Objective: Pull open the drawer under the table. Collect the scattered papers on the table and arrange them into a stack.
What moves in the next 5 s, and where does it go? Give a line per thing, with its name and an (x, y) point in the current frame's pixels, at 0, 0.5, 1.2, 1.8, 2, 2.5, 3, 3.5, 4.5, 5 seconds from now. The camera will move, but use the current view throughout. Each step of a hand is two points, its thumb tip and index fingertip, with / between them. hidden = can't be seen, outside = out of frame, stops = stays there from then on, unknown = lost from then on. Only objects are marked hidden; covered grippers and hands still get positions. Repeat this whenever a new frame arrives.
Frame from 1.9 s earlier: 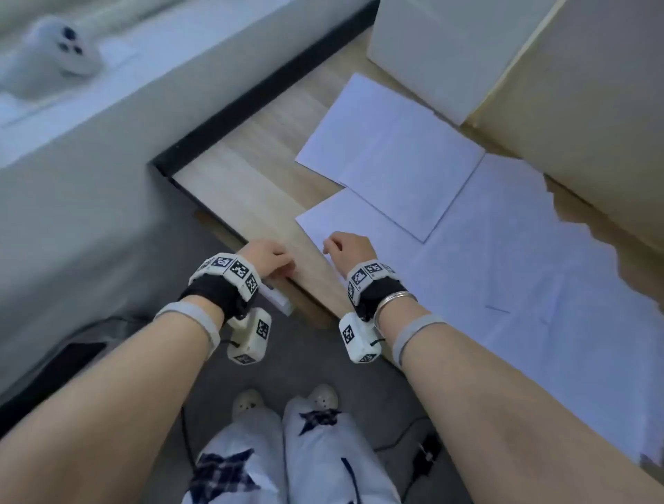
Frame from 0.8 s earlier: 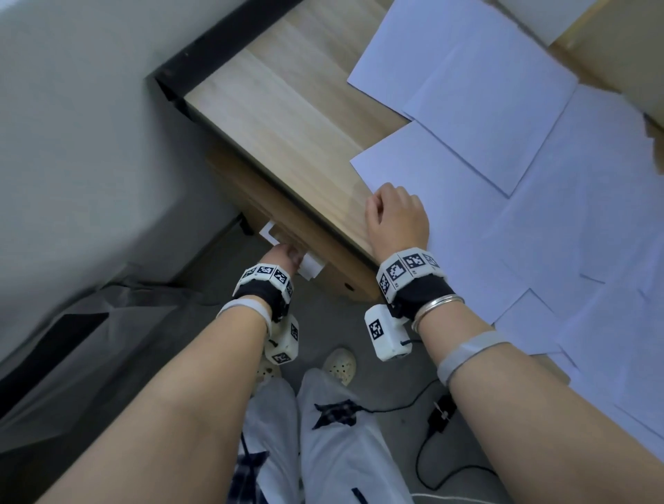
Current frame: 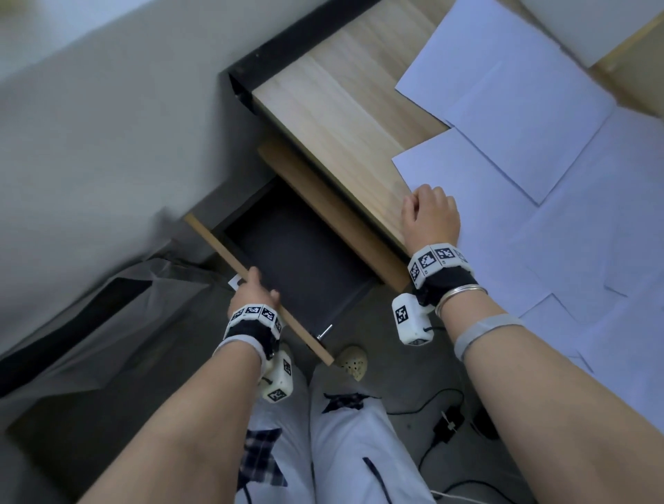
dark drawer with wooden front: (288, 265) (260, 289) (257, 295) (274, 222) (274, 222) (274, 222) hidden hidden hidden hidden
stack of white papers: hidden hidden hidden hidden hidden outside outside outside outside (604, 288)
white paper sheet: (531, 116) (531, 116) (531, 116) (531, 116) (531, 116) (531, 116) (533, 116) (543, 131) (585, 173) (592, 158)
left hand: (272, 291)/(260, 282) (221, 330)/(216, 324) (209, 324)/(200, 313) (387, 166)/(385, 175) (452, 162)/(446, 148) (500, 165)/(490, 160) (504, 124)/(497, 112) (532, 113)/(518, 107) (553, 167)/(562, 127) (594, 172)/(568, 171)
right hand: (413, 196)/(416, 205) (415, 198)/(418, 205) (414, 199)/(414, 210) (567, 232)/(558, 223) (588, 255)/(598, 234) (594, 259)/(599, 233) (612, 238)/(620, 215) (600, 206)/(575, 205) outside outside

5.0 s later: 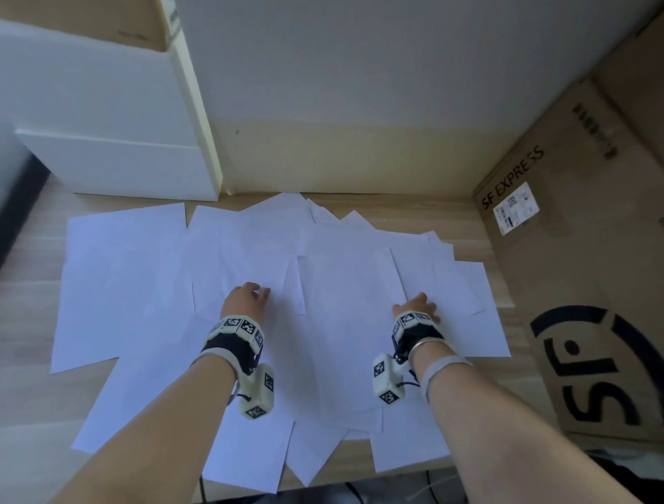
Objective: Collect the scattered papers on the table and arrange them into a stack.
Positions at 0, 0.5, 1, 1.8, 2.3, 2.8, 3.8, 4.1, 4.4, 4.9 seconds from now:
stack of white papers: (353, 333) (316, 322) (308, 326) (304, 301) (303, 306) (317, 313) (344, 182) (343, 200) (336, 217) (332, 233)
white paper sheet: (259, 272) (242, 256) (242, 256) hidden hidden hidden hidden hidden hidden hidden
left hand: (264, 287)/(257, 288) (280, 296)/(268, 287) (270, 296)/(256, 284) (250, 280)/(221, 270) (267, 296)/(243, 292) (275, 305)/(265, 296) (288, 215)/(274, 198) (302, 198)/(288, 176) (294, 225)/(284, 206) (299, 237)/(288, 221)
right hand: (400, 306)/(420, 299) (381, 280)/(379, 276) (365, 244)/(364, 230) (372, 286)/(384, 278) (353, 291)/(385, 277) (361, 308)/(361, 306) (384, 229)/(398, 225) (374, 222)/(383, 217) (369, 238)/(377, 226) (355, 244)/(366, 228)

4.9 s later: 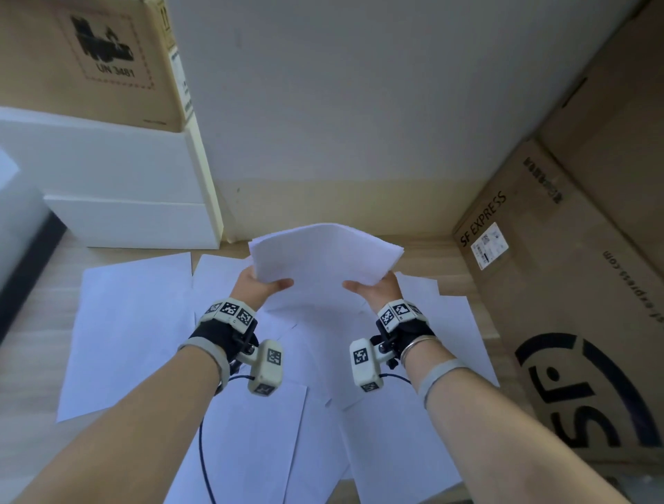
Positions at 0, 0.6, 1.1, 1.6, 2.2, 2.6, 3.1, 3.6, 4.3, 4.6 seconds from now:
stack of white papers: (324, 275) (296, 304) (286, 328) (298, 330) (299, 348) (291, 353) (271, 354) (282, 358) (265, 356) (269, 352)
few white paper sheets: (396, 442) (396, 442) (396, 442) (395, 382) (393, 400) (387, 360) (349, 343) hidden hidden hidden
few white paper sheets: hidden hidden (288, 256) (288, 256) (288, 256) (288, 256) (288, 256) (288, 256) (304, 277) (340, 305)
left hand: (293, 280)/(283, 266) (262, 291)/(256, 292) (253, 318)/(246, 321) (264, 318)/(256, 319) (267, 336)/(259, 336) (256, 342)/(249, 341) (252, 344)/(244, 345) (252, 343)/(240, 342) (229, 341)/(220, 344) (235, 337)/(226, 338)
right hand: (344, 285)/(354, 270) (352, 290)/(348, 285) (359, 319)/(349, 291) (395, 335)/(407, 320) (398, 371)/(417, 346) (420, 321)/(420, 317) (390, 310)/(387, 305) (321, 321)/(329, 311) (318, 294)/(335, 273) (369, 301)/(378, 286)

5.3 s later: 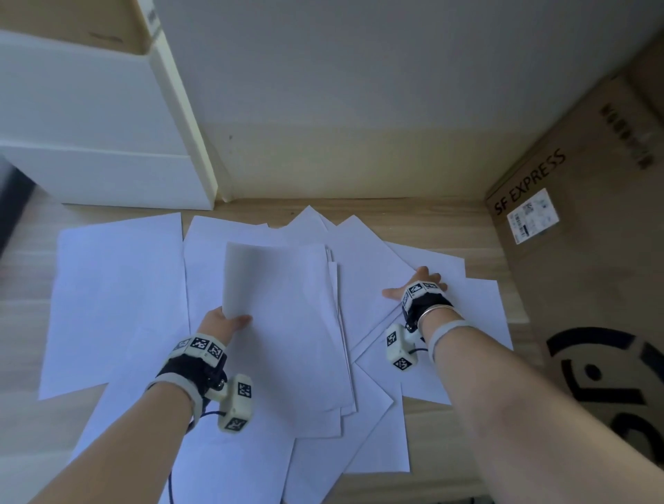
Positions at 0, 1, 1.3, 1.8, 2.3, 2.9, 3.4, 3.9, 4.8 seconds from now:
stack of white papers: (285, 335) (288, 339) (287, 339) (286, 344) (270, 344) (287, 338) (304, 336) (309, 337) (313, 341)
few white paper sheets: (365, 279) (372, 284) (407, 263) (316, 333) hidden hidden hidden hidden hidden
few white paper sheets: (472, 301) (472, 301) (472, 301) (472, 301) (353, 296) (379, 298) (402, 318) (411, 319) (434, 315)
left hand: (247, 319)/(238, 317) (247, 323)/(237, 321) (245, 326)/(233, 322) (244, 315)/(235, 317) (230, 324)/(221, 320) (248, 318)/(240, 312) (267, 316)/(263, 311) (276, 319)/(271, 314) (279, 321)/(269, 316)
right hand: (381, 294)/(420, 277) (391, 296)/(389, 297) (464, 270)/(462, 276) (364, 308)/(365, 306) (350, 300)/(360, 286) (410, 304)/(415, 297) (429, 315)/(431, 279) (427, 315)/(430, 278) (467, 325)/(480, 320)

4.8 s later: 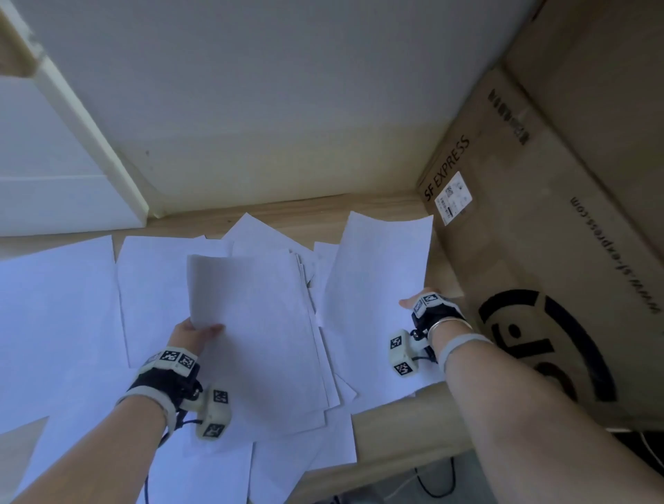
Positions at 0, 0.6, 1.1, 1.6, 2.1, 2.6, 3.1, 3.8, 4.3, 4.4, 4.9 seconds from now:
stack of white papers: (259, 343) (262, 344) (256, 346) (248, 345) (241, 326) (172, 339) (171, 355) (188, 347) (201, 343) (203, 342) (210, 341)
few white paper sheets: (376, 301) (368, 292) (392, 258) (275, 310) hidden hidden hidden hidden hidden hidden hidden
few white paper sheets: (301, 452) (301, 452) (301, 452) (301, 452) (301, 452) (293, 389) (292, 397) (296, 385) (301, 364) stops
left hand: (221, 328)/(213, 325) (223, 330)/(215, 328) (218, 329)/(210, 326) (219, 321)/(208, 323) (191, 330)/(187, 324) (106, 357)/(100, 348) (104, 372)/(102, 366) (125, 365)/(120, 357) (144, 360)/(138, 353) (148, 360)/(143, 353) (156, 354)/(149, 349)
right hand: (404, 306)/(417, 300) (403, 312)/(413, 284) (419, 273)/(427, 261) (308, 327)/(323, 300) (305, 324)/(308, 314) (277, 378)/(286, 324) (277, 375)/(296, 333) (285, 369)/(305, 346) (319, 360)/(335, 355) (317, 362)/(329, 356) (320, 359)/(335, 332)

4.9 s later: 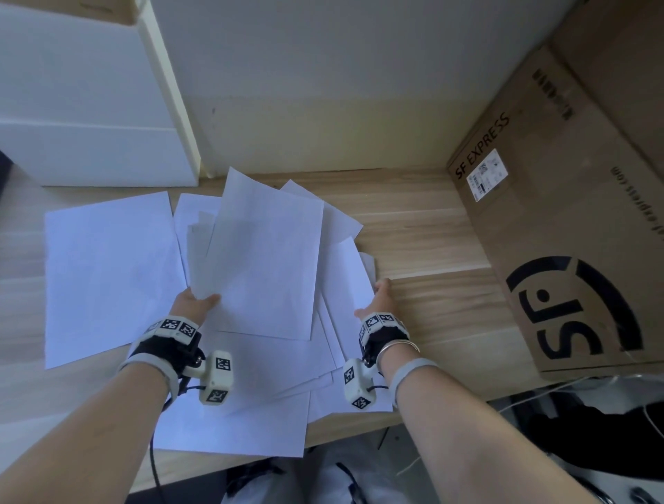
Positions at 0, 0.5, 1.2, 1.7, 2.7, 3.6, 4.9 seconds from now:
stack of white papers: (262, 291) (278, 292) (297, 293) (314, 217) (310, 190) (249, 192) (62, 318)
few white paper sheets: (345, 317) (403, 265) hidden hidden hidden hidden hidden
left hand: (217, 298)/(207, 295) (233, 301)/(223, 287) (258, 278)/(244, 277) (276, 236)/(268, 225) (274, 187)/(250, 172) (218, 212)/(209, 213) (16, 361)/(6, 362)
right hand: (362, 313)/(375, 291) (457, 251)/(452, 250) (340, 266)/(346, 257) (354, 226)/(358, 223) (339, 185)/(345, 180) (291, 200)/(311, 205) (205, 323)/(196, 332)

